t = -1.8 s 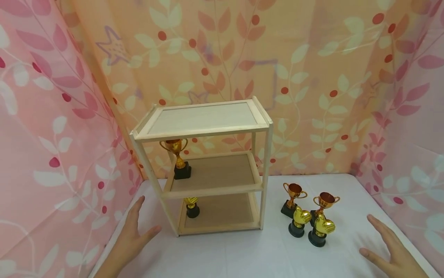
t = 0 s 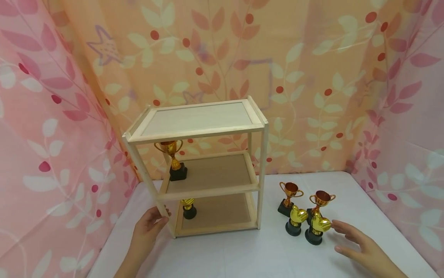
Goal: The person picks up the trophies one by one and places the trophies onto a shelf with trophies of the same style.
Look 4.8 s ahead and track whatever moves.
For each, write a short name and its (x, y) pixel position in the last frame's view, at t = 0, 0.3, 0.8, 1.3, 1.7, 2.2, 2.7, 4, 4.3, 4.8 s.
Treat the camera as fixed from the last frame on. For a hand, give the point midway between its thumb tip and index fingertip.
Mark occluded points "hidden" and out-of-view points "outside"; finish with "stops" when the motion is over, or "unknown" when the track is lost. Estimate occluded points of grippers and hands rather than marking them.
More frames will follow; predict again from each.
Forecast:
gold thumbs-up trophy: (317, 229) (317, 229) (317, 229) (317, 229) (317, 229) (319, 231) (321, 230) (311, 227) (297, 228) (273, 231)
right hand: (334, 235) (330, 236) (324, 234) (320, 233) (320, 234) (319, 236) (319, 235) (309, 234) (295, 236) (272, 236)

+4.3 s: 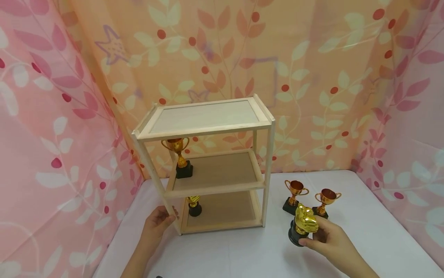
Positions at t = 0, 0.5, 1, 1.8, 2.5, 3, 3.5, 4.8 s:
gold thumbs-up trophy: (303, 225) (279, 228) (264, 226) (240, 216) (231, 206) (226, 201) (224, 201) (218, 202)
right hand: (301, 233) (278, 233) (262, 233) (240, 220) (231, 209) (225, 203) (222, 203) (218, 203)

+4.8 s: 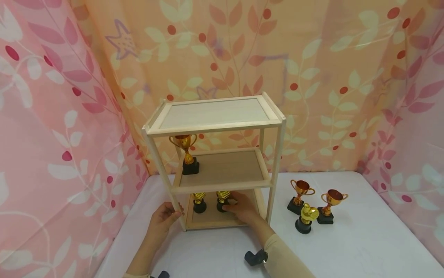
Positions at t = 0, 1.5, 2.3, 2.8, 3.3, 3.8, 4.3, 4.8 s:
right hand: (223, 201) (243, 218) (271, 223) (285, 220) (302, 213) (314, 210) (318, 211) (315, 215)

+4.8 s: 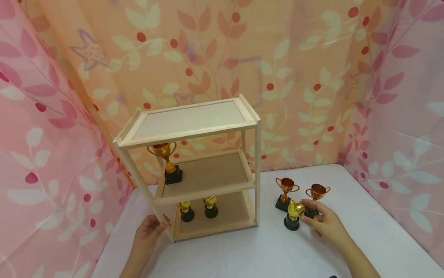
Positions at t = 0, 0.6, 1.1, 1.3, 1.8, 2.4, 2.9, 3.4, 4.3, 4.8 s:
right hand: (301, 211) (299, 217) (295, 221) stops

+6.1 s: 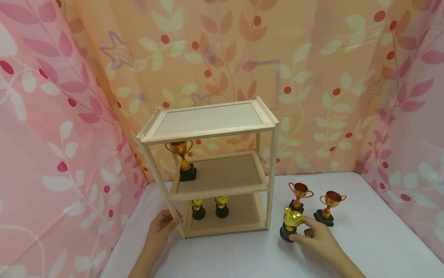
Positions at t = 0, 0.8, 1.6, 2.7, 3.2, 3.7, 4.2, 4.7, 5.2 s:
gold thumbs-up trophy: (290, 224) (274, 229) (259, 225) (243, 213) (241, 207) (242, 204) stops
right hand: (291, 231) (274, 234) (259, 230) (243, 217) (242, 211) (241, 206) stops

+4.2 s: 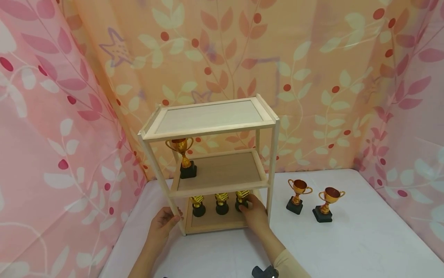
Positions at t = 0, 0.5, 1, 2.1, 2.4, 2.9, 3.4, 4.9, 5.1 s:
right hand: (242, 201) (242, 201) (242, 202) (247, 211) (248, 217) (253, 220) (269, 212) (327, 190) (338, 188)

